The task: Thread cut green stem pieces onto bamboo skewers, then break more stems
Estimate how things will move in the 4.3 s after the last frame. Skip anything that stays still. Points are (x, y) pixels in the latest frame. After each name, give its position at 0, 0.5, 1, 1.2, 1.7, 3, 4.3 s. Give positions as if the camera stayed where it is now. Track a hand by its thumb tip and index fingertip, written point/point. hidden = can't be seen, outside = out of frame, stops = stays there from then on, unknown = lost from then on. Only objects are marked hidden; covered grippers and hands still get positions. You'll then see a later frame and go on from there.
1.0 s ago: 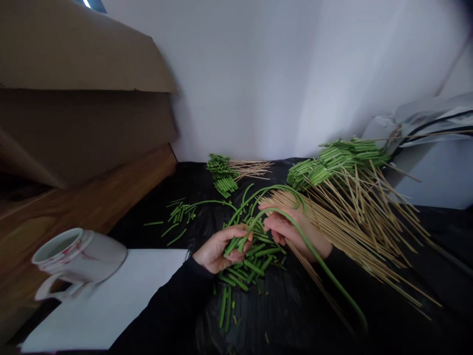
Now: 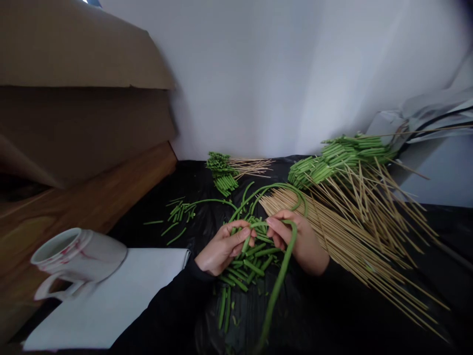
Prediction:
long green stem: (285, 264) (313, 269) (325, 264) (333, 256) (330, 264) (341, 249) (315, 215)
handful of short green stem pieces: (240, 237) (235, 240) (235, 248) (235, 248) (238, 244) (236, 248) (237, 244)
left hand: (253, 229)/(255, 235) (245, 219)/(248, 233) (252, 240)/(248, 248) (252, 234)/(249, 247) (263, 242)/(254, 249) (255, 233)/(252, 239) (255, 232)/(254, 238)
right hand: (267, 220)/(270, 228) (264, 227)/(264, 237) (267, 226)/(265, 226) (270, 221)/(268, 223) (264, 227)/(265, 230) (258, 236)/(262, 241) (270, 221)/(273, 225)

